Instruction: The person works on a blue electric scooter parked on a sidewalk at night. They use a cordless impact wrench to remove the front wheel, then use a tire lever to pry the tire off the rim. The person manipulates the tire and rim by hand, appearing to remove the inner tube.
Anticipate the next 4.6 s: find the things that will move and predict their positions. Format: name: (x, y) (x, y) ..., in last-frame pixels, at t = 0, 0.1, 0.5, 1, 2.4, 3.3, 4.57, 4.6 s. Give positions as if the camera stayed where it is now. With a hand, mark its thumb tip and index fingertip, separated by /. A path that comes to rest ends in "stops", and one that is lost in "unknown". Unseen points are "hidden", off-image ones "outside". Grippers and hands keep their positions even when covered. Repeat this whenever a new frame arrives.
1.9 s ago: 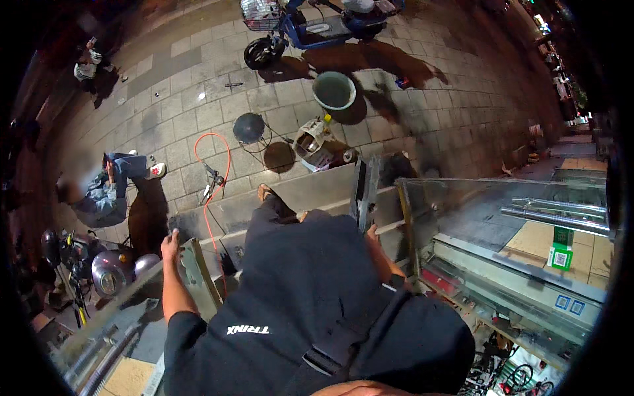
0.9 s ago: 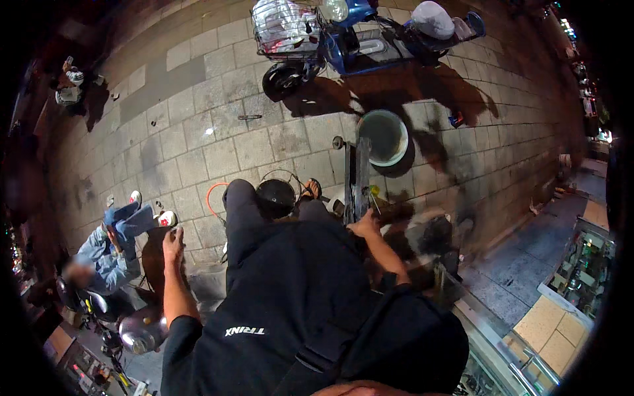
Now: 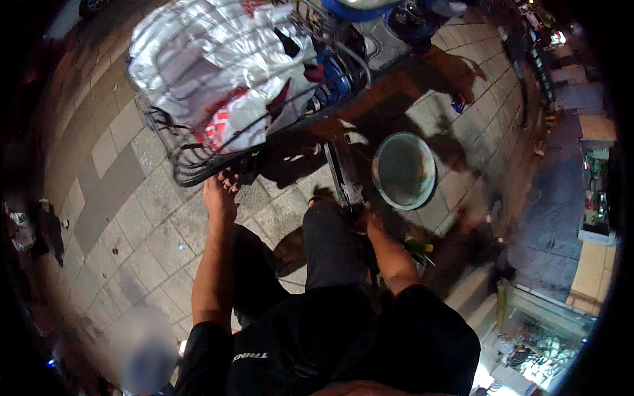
metal floor jack with handle: (344, 176) (339, 170) (338, 151) (337, 142) (336, 152) (335, 148) (338, 144) (337, 142)
left hand: (214, 171)/(219, 165) (210, 173)/(215, 168) (165, 195)/(174, 183) (161, 186)/(173, 171) (123, 206)/(135, 190) (137, 225)/(143, 200) (170, 112)/(199, 91) (172, 107)/(201, 85)
right hand: (355, 216)/(371, 205) (346, 201)/(361, 196) (343, 189)/(359, 161) (331, 161)/(342, 140) (358, 192)/(363, 185) (348, 175)/(358, 171) (367, 161)/(373, 151) (369, 160)/(375, 150)

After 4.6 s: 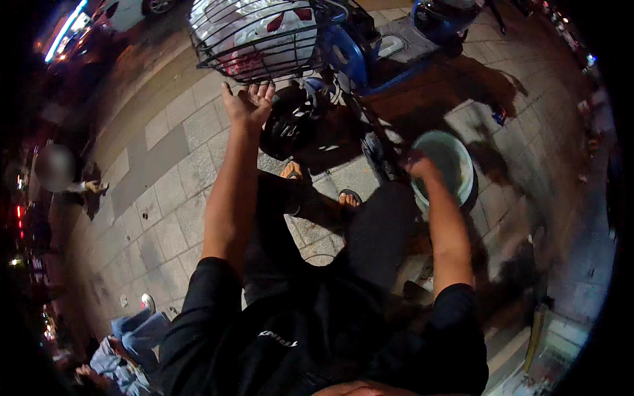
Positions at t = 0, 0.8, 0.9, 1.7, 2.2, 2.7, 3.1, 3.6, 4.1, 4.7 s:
metal floor jack with handle: (371, 145) (378, 158) (374, 157) (360, 116) (362, 119) (380, 133) (372, 128) (380, 134) (369, 122) (385, 137)
blue electric scooter with basket: (363, 46) (356, 42) (354, 38) (358, 32) (354, 27) (359, 40) (362, 51) stops
scooter front wheel with black tire: (289, 124) hidden hidden (288, 122) (280, 125) (293, 121) (304, 118) stops
left hand: (224, 84)/(250, 75) (240, 63)/(258, 50) (234, 59)/(252, 46) (234, 58)/(250, 45) (224, 63)/(236, 49) unknown
right hand: (400, 162)/(407, 155) (394, 187)/(404, 188) (390, 184)/(401, 185) (359, 118)/(367, 114) (359, 123)/(362, 118) (386, 156)/(393, 154) (389, 161)/(399, 158) (393, 162)/(400, 158) (407, 150)/(407, 160) (410, 173)/(406, 170)

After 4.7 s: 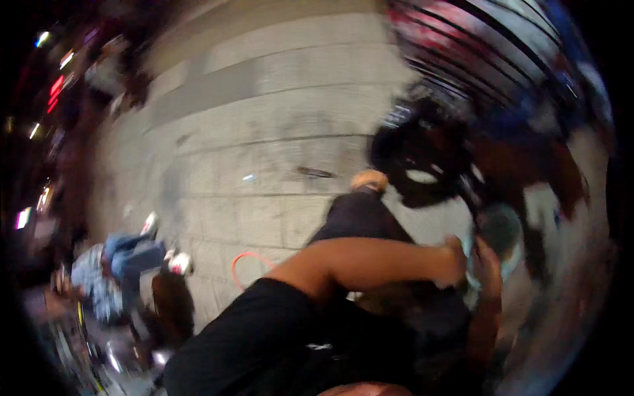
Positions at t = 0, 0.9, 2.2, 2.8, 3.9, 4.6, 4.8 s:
metal floor jack with handle: (470, 188) (455, 169) (465, 177) (464, 173) (456, 169) stops
left hand: (439, 278)/(448, 271) (422, 275)/(428, 267) (423, 285)/(439, 276) (421, 286)/(441, 280) (414, 288)/(425, 277) stops
right hand: (472, 240)/(470, 231) (457, 232)/(457, 236) (469, 231)/(467, 238) (466, 227)/(463, 242) (463, 227)/(470, 228) (460, 228)/(459, 238) (462, 242)/(465, 246)

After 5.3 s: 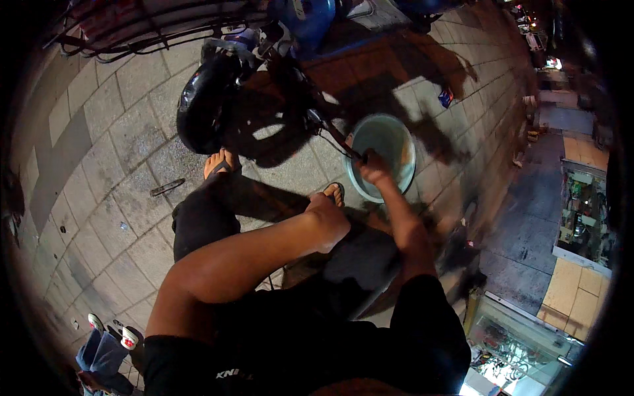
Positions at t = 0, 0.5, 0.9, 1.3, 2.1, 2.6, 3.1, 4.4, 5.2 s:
metal floor jack with handle: (305, 105) (307, 105) (300, 106) (298, 101) (306, 112) (295, 104) (291, 99) (304, 98) (307, 108)
left hand: (318, 243)/(323, 232) (324, 240)/(328, 234) (320, 241)/(325, 229) (308, 249)/(313, 239) (316, 243)/(326, 227) (322, 240)/(322, 225) (305, 236)/(308, 224) (307, 229)/(313, 220) (305, 234)/(313, 222)
right hand: (358, 161)/(367, 157) (354, 155)/(360, 152) (347, 140)/(349, 137) (332, 165)/(335, 161) (355, 141)/(360, 129) (329, 167)/(334, 166) (331, 168)/(328, 159) (349, 155)/(356, 158) (333, 171)/(337, 171)

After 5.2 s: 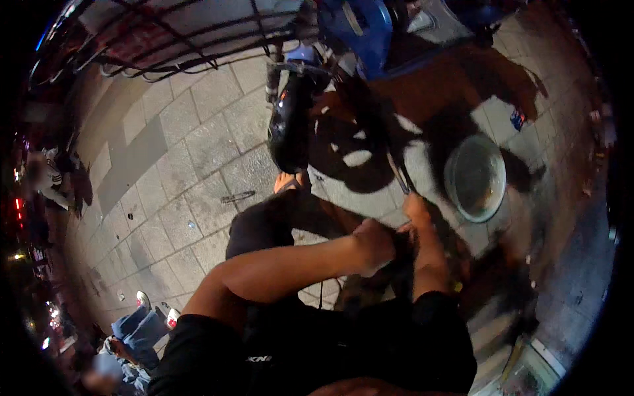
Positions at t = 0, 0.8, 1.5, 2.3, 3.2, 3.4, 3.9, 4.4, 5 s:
metal floor jack with handle: (381, 137) (378, 133) (384, 136) (371, 130) (363, 127) stops
scooter front wheel with black tire: (292, 124) (292, 124) (292, 124) (292, 124) (292, 124) (290, 121) (297, 119) (297, 112) (301, 111)
left hand: (364, 267)/(375, 257) (368, 261)/(372, 251) (364, 260)/(372, 250) (409, 218)/(423, 196) (422, 225)/(439, 198) (420, 230)/(433, 208) (407, 229)/(422, 210) (275, 142)/(270, 132) (290, 125)/(284, 124)
right hand: (405, 202)/(410, 201) (412, 197)/(415, 197) (412, 200)/(415, 201) (374, 157)/(384, 147) (303, 136)/(336, 113) (289, 128)/(327, 113) (303, 120)/(316, 104) (295, 121)/(302, 104) (291, 120)/(313, 99)

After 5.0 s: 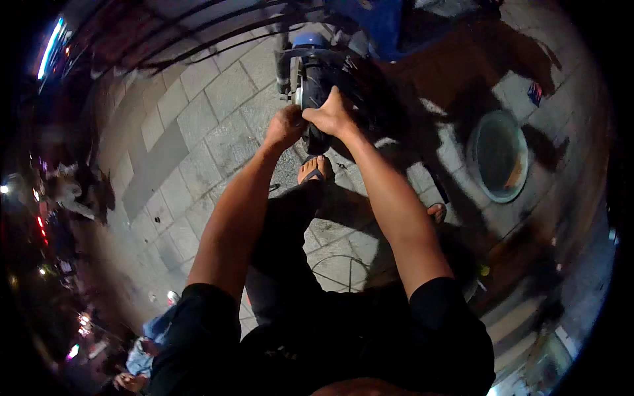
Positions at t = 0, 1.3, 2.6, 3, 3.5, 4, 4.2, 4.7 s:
left hand: (306, 117)/(300, 117) (315, 122)/(314, 119) (313, 123)/(308, 123) (313, 120)/(308, 116) (307, 133)/(308, 125) (305, 132)/(304, 125) (308, 130)/(304, 122) (316, 110)/(310, 109)
right hand: (306, 112)/(327, 88) (315, 114)/(328, 96) (316, 106)/(325, 97) (317, 107)/(333, 92) (309, 143)/(333, 124) (305, 112)/(346, 90) (313, 110)/(347, 88) (317, 103)/(325, 88)

